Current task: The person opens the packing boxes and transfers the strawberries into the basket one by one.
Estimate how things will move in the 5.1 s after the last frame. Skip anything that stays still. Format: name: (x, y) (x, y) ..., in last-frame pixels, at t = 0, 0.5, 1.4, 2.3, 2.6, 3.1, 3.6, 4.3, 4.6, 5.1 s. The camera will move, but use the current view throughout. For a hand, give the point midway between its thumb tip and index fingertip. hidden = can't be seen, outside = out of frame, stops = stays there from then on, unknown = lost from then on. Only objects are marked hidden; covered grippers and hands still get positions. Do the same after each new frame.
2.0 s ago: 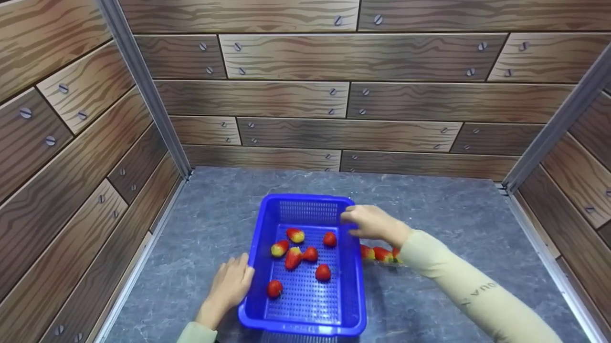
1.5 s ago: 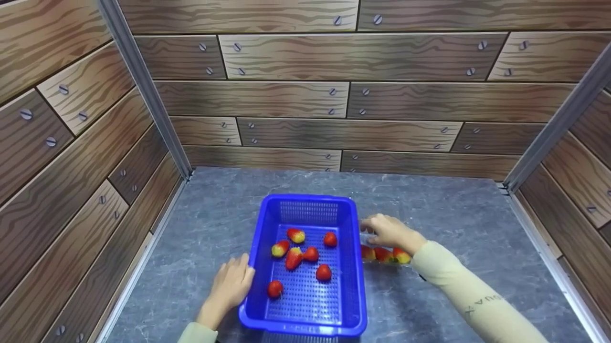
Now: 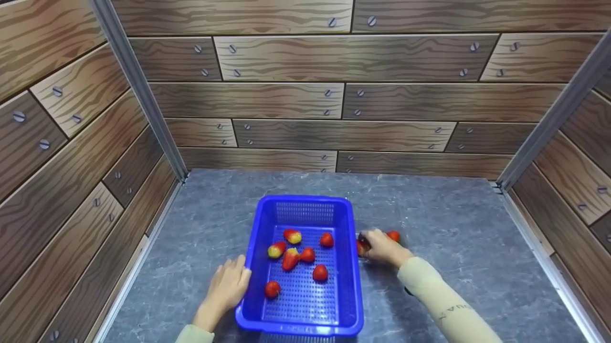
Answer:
long red strawberry with yellow-green top: (362, 247) (363, 240) (360, 228) (317, 270) (315, 281) (317, 289) stops
right hand: (371, 250) (371, 244) (368, 233) (327, 272) (326, 283) (324, 288) (324, 290) (323, 292) (326, 290) (329, 275)

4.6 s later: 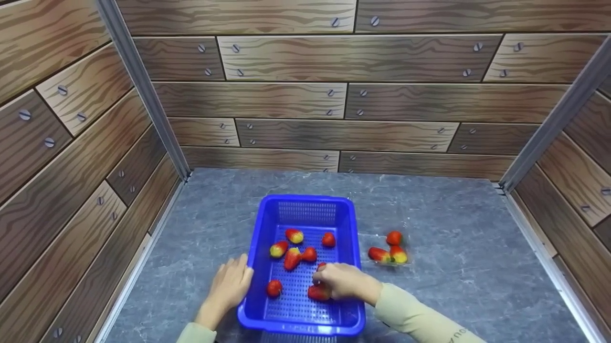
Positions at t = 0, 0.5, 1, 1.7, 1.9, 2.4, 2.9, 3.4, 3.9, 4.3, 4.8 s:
long red strawberry with green leaves: (379, 254) (379, 254) (379, 254) (379, 254) (379, 254) (380, 258) (375, 256) (375, 253) (373, 242) (366, 233) (336, 246)
right hand: (328, 290) (331, 275) (342, 244) (384, 242) (388, 250) (391, 261) (386, 259) (386, 255) (383, 246) (374, 238) (347, 250)

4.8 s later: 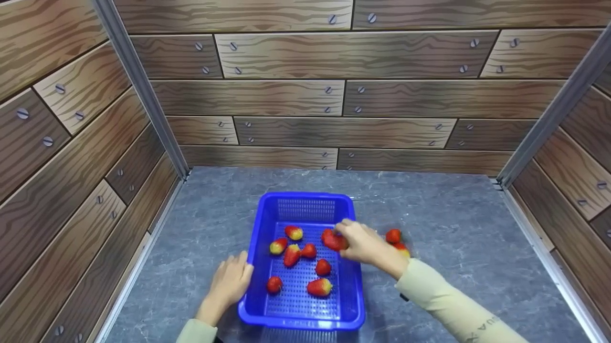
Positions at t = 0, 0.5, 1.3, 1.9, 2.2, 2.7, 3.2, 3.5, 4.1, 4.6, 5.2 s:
long red strawberry with green leaves: (335, 242) (311, 262) (305, 273) stops
right hand: (346, 246) (322, 265) (317, 273) (316, 273) (315, 260) (332, 241) (374, 223) (391, 227) (399, 242) (393, 245) (391, 235)

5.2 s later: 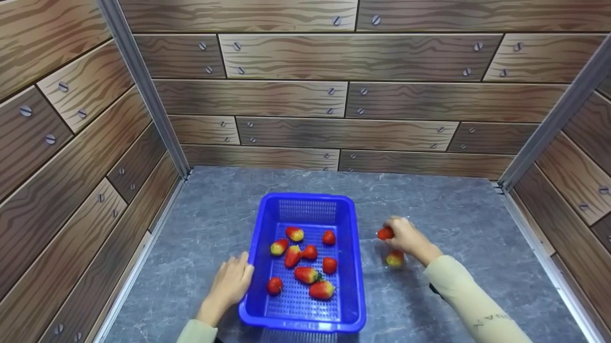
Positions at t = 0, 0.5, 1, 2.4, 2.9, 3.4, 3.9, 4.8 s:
small round red strawberry: (385, 233) (369, 227) (336, 244) (304, 308) stops
right hand: (392, 238) (375, 232) (342, 248) (316, 309) (313, 300) (326, 270) (370, 239) (401, 267)

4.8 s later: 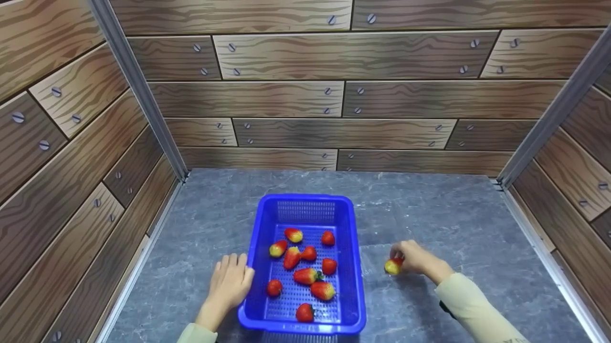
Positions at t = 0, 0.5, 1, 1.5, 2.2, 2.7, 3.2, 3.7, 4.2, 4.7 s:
red strawberry with wide yellow end: (393, 265) (390, 263) (390, 261) (389, 242) (347, 230) (305, 268) (300, 287) (299, 292) stops
right hand: (401, 267) (397, 267) (396, 265) (395, 247) (355, 235) (316, 271) (312, 290) (313, 293) (312, 272) (352, 244)

